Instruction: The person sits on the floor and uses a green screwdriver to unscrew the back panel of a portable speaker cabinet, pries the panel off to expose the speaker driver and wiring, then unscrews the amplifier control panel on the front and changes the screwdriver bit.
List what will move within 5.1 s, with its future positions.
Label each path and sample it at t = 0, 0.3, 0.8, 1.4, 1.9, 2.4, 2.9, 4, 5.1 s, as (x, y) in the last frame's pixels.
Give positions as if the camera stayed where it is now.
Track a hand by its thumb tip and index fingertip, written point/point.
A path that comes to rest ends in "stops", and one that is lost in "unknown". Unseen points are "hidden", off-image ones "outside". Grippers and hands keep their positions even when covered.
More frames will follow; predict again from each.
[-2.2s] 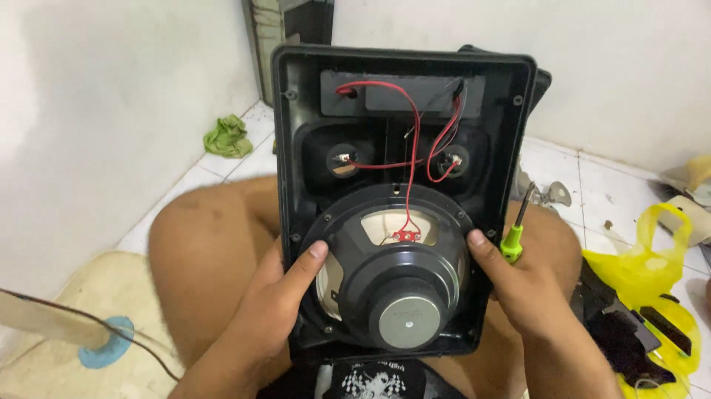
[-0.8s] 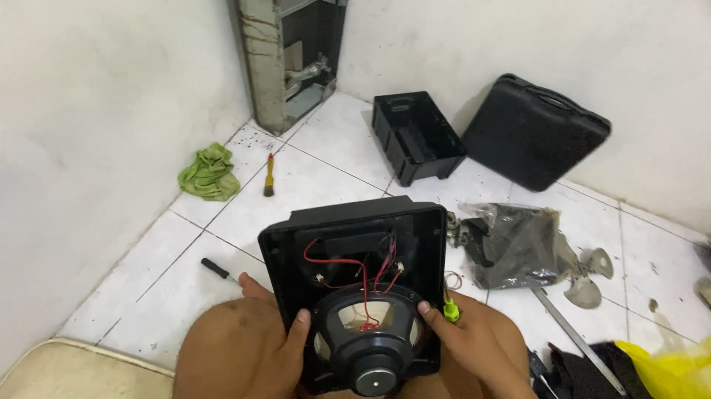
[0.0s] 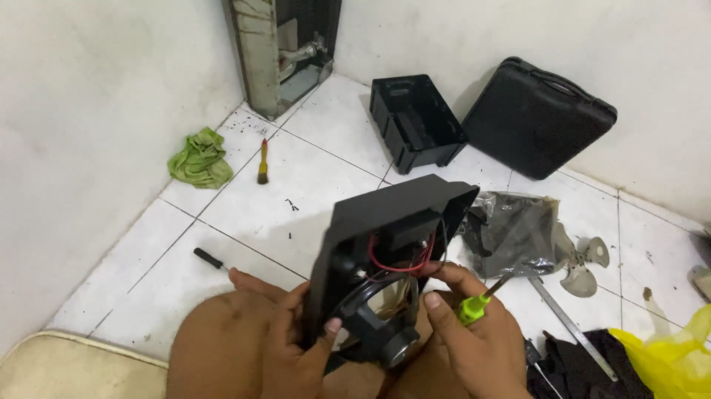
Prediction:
black speaker front panel with driver and wires: (383, 272) (382, 304) (377, 304) (379, 309) (375, 310) (361, 238) (358, 286) (310, 347) (318, 346)
green-handled screwdriver: (474, 306) (494, 292) (504, 294) (511, 309) (507, 317) (392, 334) (472, 251) (375, 250) (376, 282)
left hand: (316, 325)/(301, 293) (328, 343)/(313, 303) (328, 343)/(315, 303) (328, 349)/(314, 307) (323, 350)/(305, 313) (352, 324)/(318, 281) (280, 311)/(217, 233) (205, 343)/(215, 314) (277, 280)/(275, 256)
right hand: (440, 312)/(434, 308) (450, 292)/(446, 286) (459, 289)/(454, 282) (469, 295)/(465, 288) (463, 302)/(460, 299) (355, 336)/(371, 278) (443, 257)/(435, 257) (354, 256)/(350, 265) (387, 300)/(379, 275)

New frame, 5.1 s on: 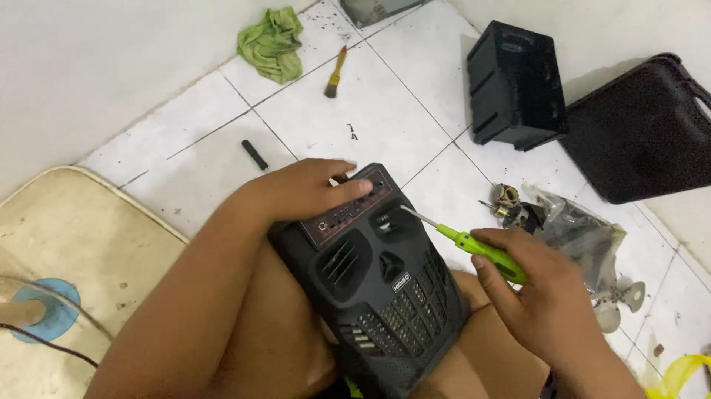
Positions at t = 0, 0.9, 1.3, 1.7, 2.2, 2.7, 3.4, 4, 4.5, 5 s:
green-handled screwdriver: (472, 245) (455, 250) (456, 242) (456, 242) (455, 238) (454, 238) (455, 238) (444, 231) (423, 191) (406, 192)
left hand: (360, 196)/(352, 166) (365, 216)/(369, 191) (362, 218)/(369, 192) (363, 215)/(370, 191) (363, 213)/(370, 189) (363, 213)/(371, 189) (362, 213)/(370, 188) (355, 201)/(369, 190) (355, 193)/(367, 189) (354, 195)/(365, 189)
right hand: (479, 269)/(479, 240) (468, 277)/(465, 245) (471, 271)/(471, 240) (475, 269)/(473, 237) (472, 265)/(470, 237) (472, 262)/(470, 236) (472, 263)/(472, 235) (464, 246)/(472, 226) (438, 198)/(473, 191) (419, 187)/(466, 181)

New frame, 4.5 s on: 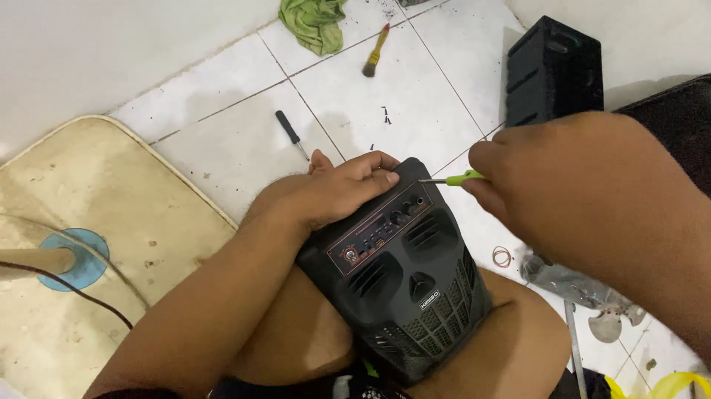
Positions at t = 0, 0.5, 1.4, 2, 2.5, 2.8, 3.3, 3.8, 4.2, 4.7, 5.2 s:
black speaker front panel with driver and wires: (400, 272) (396, 271) (390, 273) (389, 286) (378, 297) (380, 299) (368, 301) (366, 302) (369, 305) stops
green-handled screwdriver: (467, 177) (449, 177) (434, 182) (431, 186) (428, 193) (394, 193) (400, 183) (403, 170) (422, 165) (391, 169) (390, 170)
left hand: (389, 175)/(398, 174) (386, 177)/(396, 173) (378, 176)/(388, 176) (372, 184)/(378, 185) (335, 204)/(349, 179) (382, 210)/(383, 166) (343, 236)/(359, 189) (392, 172)/(400, 164) (397, 184)/(397, 180) (387, 207)/(379, 181) (397, 203)/(385, 194)
right hand: (482, 186)/(521, 182) (464, 172)/(515, 170) (448, 189)/(491, 184) (461, 182)/(461, 189) (397, 168)/(394, 157) (392, 135)/(384, 137) (428, 151)/(412, 152) (404, 137)/(410, 146) (391, 150)/(417, 170) (390, 164)/(408, 159) (384, 182)/(407, 149)

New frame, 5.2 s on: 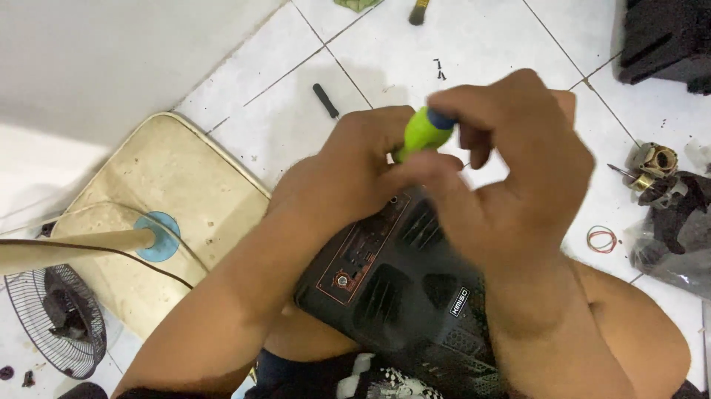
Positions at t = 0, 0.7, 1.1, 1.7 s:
green-handled screwdriver: (420, 133) (429, 142) (432, 145) (418, 141)
left hand: (440, 171)/(427, 160) (420, 184)/(431, 161) (422, 186)/(451, 124) (422, 179)/(425, 150)
right hand: (393, 153)/(429, 104) (427, 137)/(419, 114) (435, 133)/(454, 122) (421, 140)/(439, 120)

